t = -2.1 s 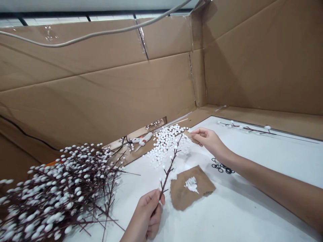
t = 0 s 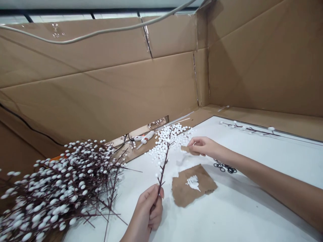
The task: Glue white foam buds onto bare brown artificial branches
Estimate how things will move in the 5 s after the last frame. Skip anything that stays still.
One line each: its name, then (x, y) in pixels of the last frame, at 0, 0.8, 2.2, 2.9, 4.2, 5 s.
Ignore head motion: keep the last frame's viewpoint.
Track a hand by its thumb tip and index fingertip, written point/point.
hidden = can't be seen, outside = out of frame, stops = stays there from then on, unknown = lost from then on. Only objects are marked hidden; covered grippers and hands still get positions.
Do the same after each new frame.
brown artificial branch with white buds: (165, 162) (164, 164) (161, 156) (163, 156) (157, 160) (195, 173)
small cardboard glue applicator: (186, 149) (203, 178) (205, 185) (205, 185) (205, 185) hidden
white foam bud: hidden hidden hidden hidden (182, 143) (164, 182)
left hand: (158, 184)/(161, 199) (158, 183)/(162, 198) (150, 183)/(163, 185) (151, 184)/(164, 188) (151, 183)/(162, 184) (167, 199)/(164, 225)
right hand: (189, 150)/(190, 151) (199, 177)/(203, 178) (175, 134)/(173, 132) (177, 134)/(176, 131) (182, 143)/(181, 145) (164, 186)/(163, 180)

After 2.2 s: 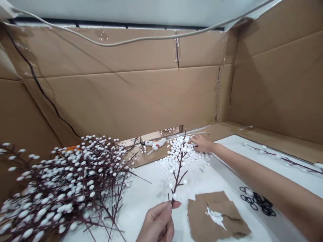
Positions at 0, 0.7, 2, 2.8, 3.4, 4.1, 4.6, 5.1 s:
brown artificial branch with white buds: (179, 171) (183, 171) (177, 175) (230, 206) (233, 211) (242, 225) outside outside
white foam bud: hidden hidden (206, 160) (185, 207) (188, 217) (189, 224) (192, 232) (193, 239)
left hand: (167, 203)/(178, 207) (169, 204)/(180, 212) (172, 205)/(179, 207) (194, 235)/outside (192, 235)/outside outside outside outside
right hand: (190, 147)/(188, 144) (192, 146)/(191, 144) (205, 160)/(205, 163) (188, 214)/(183, 202) (188, 214)/(185, 216) (185, 224)/(185, 223) (189, 232)/(190, 235) (194, 240)/outside

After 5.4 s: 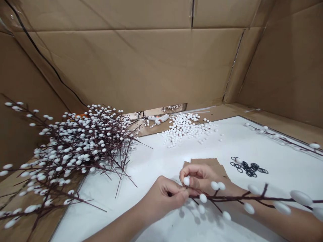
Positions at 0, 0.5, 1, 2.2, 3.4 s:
brown artificial branch with white buds: (241, 198) (242, 201) (243, 204) (244, 207) (249, 214)
left hand: (189, 192)/(176, 215) (190, 194)/(198, 205) (190, 194)/(197, 208) (192, 193)/(173, 209) (193, 195)/(187, 216)

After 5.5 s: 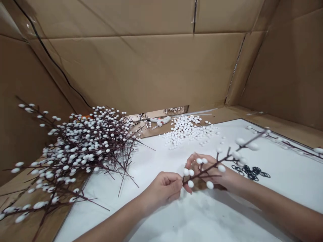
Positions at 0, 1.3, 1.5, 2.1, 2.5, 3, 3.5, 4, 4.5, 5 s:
brown artificial branch with white buds: (215, 165) (178, 172) (176, 174) (174, 179) (175, 182) (174, 183) (175, 185) (177, 185) stops
white foam bud: hidden hidden hidden (199, 161) (190, 168) (189, 176) (189, 178) (190, 179) (189, 181) (190, 182)
left hand: (184, 180)/(188, 194) (176, 161)/(181, 165) (180, 166)/(178, 169) (181, 173)/(181, 175) (183, 182)/(180, 179) (181, 187)/(178, 181) (183, 187)/(181, 182) (187, 188)/(187, 184) (188, 190)/(188, 186) (189, 191)/(189, 187)
right hand: (190, 164)/(194, 171) (178, 183)/(180, 189) (180, 188)/(179, 186) (196, 158)/(189, 161) (188, 169)/(189, 166) (187, 180)/(190, 174) (189, 180)/(190, 177) (188, 183)/(191, 179) (187, 183)/(192, 180) (186, 185)/(192, 181)

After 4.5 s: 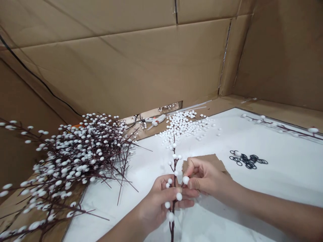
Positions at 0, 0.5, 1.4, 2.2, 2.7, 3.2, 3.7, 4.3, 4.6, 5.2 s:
brown artificial branch with white buds: (175, 186) (175, 187) (176, 191) (176, 189) (172, 189) (175, 190) (174, 189) (174, 186) (177, 185) (169, 189)
white foam bud: (186, 180) (186, 182) (186, 184) (186, 178) (184, 179) (187, 181) (186, 181) (185, 180) (186, 181) (177, 184)
left hand: (185, 190)/(185, 186) (185, 191)/(186, 186) (187, 194)/(190, 190) (185, 184)/(189, 189) (183, 184)/(184, 189) (185, 187)/(187, 192) (185, 188)/(186, 192) (180, 186)/(184, 189) (177, 180)/(186, 181) (169, 167)/(170, 177)
right hand: (183, 183)/(188, 178) (182, 186)/(189, 180) (184, 186)/(188, 183) (182, 180)/(187, 182) (187, 185)/(183, 176) (187, 182)/(187, 185) (185, 183)/(185, 184) (186, 187)/(186, 181) (187, 187)/(185, 181) (190, 161)/(185, 166)

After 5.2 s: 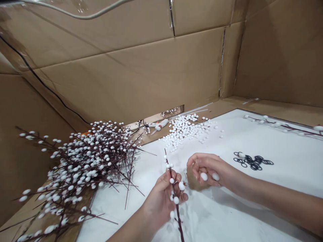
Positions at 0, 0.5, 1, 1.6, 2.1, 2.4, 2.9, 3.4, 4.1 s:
brown artificial branch with white buds: (174, 192) (178, 199) (168, 199) (170, 203) (171, 203) (172, 203) (174, 203) stops
white foam bud: (204, 176) (198, 164) (194, 167) (187, 174) (185, 177) (185, 178) (185, 180) (186, 182) (186, 184)
white foam bud: (216, 176) (212, 171) (210, 174) (204, 198) (203, 198) (203, 198) (204, 200) stops
left hand: (173, 169)/(175, 179) (179, 189)/(175, 191) (171, 181)/(168, 190) (180, 191)/(170, 197) (176, 189)/(171, 201) (175, 189)/(171, 202) (180, 187)/(178, 203) (179, 186)/(179, 202) (181, 188)/(180, 204)
right hand: (194, 163)/(189, 169) (196, 160)/(192, 155) (194, 162)/(187, 162) (188, 169)/(186, 175) (185, 171)/(183, 176) (184, 174)/(184, 178) (184, 174)/(183, 178) (185, 177)/(185, 181) (184, 178)/(187, 184)

